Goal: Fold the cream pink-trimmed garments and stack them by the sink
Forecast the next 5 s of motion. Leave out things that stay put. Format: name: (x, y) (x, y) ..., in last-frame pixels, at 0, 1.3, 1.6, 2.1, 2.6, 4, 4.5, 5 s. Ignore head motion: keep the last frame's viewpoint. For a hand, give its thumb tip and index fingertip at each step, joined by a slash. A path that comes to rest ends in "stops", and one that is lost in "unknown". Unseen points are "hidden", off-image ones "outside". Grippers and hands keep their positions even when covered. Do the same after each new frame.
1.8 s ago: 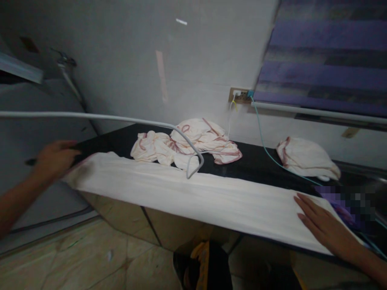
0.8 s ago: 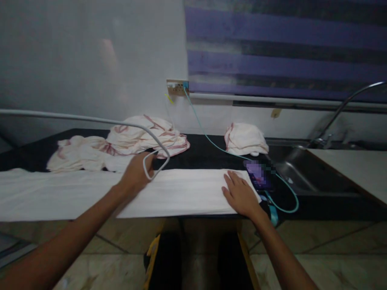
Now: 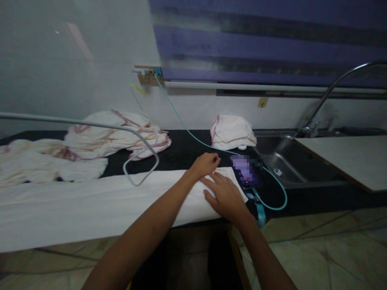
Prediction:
cream pink-trimmed garment: (121, 206) (125, 207) (125, 205) (132, 205) (103, 210) (89, 209) (109, 205) (118, 205)
left hand: (220, 160)/(219, 164) (229, 178)/(230, 170) (228, 173)/(229, 167) (254, 160)/(254, 155) (246, 151)/(233, 146) (174, 186)/(176, 173) (200, 183)/(196, 168) (238, 163)/(228, 164)
right hand: (206, 192)/(201, 179) (235, 205)/(248, 193) (239, 197)/(238, 198) (268, 178)/(268, 180) (227, 180)/(223, 169) (175, 195)/(175, 182) (217, 189)/(214, 176) (251, 203)/(253, 207)

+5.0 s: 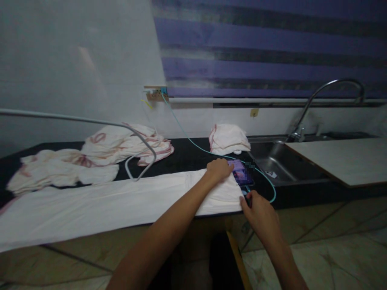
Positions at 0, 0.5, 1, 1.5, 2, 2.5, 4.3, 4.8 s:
cream pink-trimmed garment: (130, 203) (129, 203) (139, 202) (108, 209) (118, 206) (128, 207) (157, 203) (162, 204)
left hand: (233, 165)/(225, 167) (231, 170)/(226, 169) (234, 142)/(233, 154) (173, 149)/(176, 155) (152, 176)/(153, 167) (174, 188)/(174, 176) unknown
right hand: (244, 199)/(246, 203) (243, 193)/(242, 197) (254, 167)/(255, 170) (163, 181)/(164, 182) (160, 192)/(163, 182) (176, 194)/(179, 180) (231, 185)/(232, 186) (231, 182)/(233, 179)

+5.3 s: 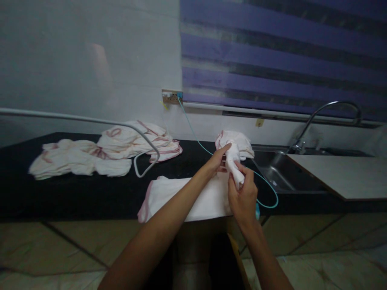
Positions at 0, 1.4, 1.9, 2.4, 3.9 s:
cream pink-trimmed garment: (192, 196) (186, 198) (187, 203) (190, 203) (194, 202)
left hand: (229, 145)/(232, 156) (193, 181)/(198, 175) (187, 193)/(184, 183) (188, 201)/(179, 190) (165, 182)/(169, 183)
right hand: (232, 178)/(235, 165) (188, 195)/(193, 180) (192, 201)/(184, 188) (193, 202)/(180, 193) (220, 178)/(227, 193)

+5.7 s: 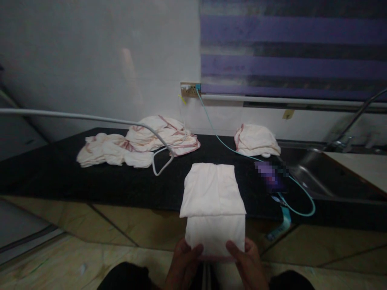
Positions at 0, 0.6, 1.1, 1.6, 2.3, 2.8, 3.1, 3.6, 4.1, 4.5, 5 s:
cream pink-trimmed garment: (213, 208) (214, 210) (213, 196) (210, 188) (211, 189) (211, 189) (210, 188) (208, 190) (205, 198) (201, 211) (199, 220)
right hand: (229, 243)/(228, 237) (232, 251)/(227, 252) (249, 216)/(229, 221) (240, 197)/(230, 190) (209, 211)/(203, 205) (204, 214)/(202, 193) (209, 214)/(202, 195) (212, 216)/(200, 206) (211, 223)/(199, 222) (201, 236)/(194, 221) (198, 244)/(198, 234)

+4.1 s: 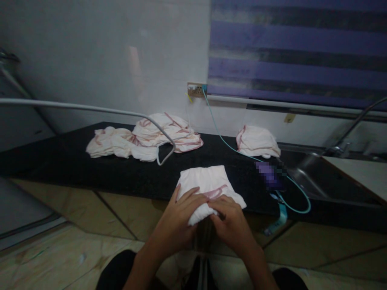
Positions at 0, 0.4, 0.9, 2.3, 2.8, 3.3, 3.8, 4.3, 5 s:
cream pink-trimmed garment: (207, 191) (204, 201) (203, 207) (210, 236) (215, 250) (222, 230) (251, 173) (259, 135) (258, 139)
left hand: (192, 221)/(210, 202) (191, 218)/(202, 206) (199, 215)/(204, 201) unknown
right hand: (212, 213)/(202, 211) (204, 222)/(198, 209) (201, 228)/(201, 220) (231, 214)/(227, 211) (240, 242)/(238, 238) (250, 212)/(247, 205) (274, 159)/(271, 157) (271, 124)/(279, 123) (257, 136)/(260, 131)

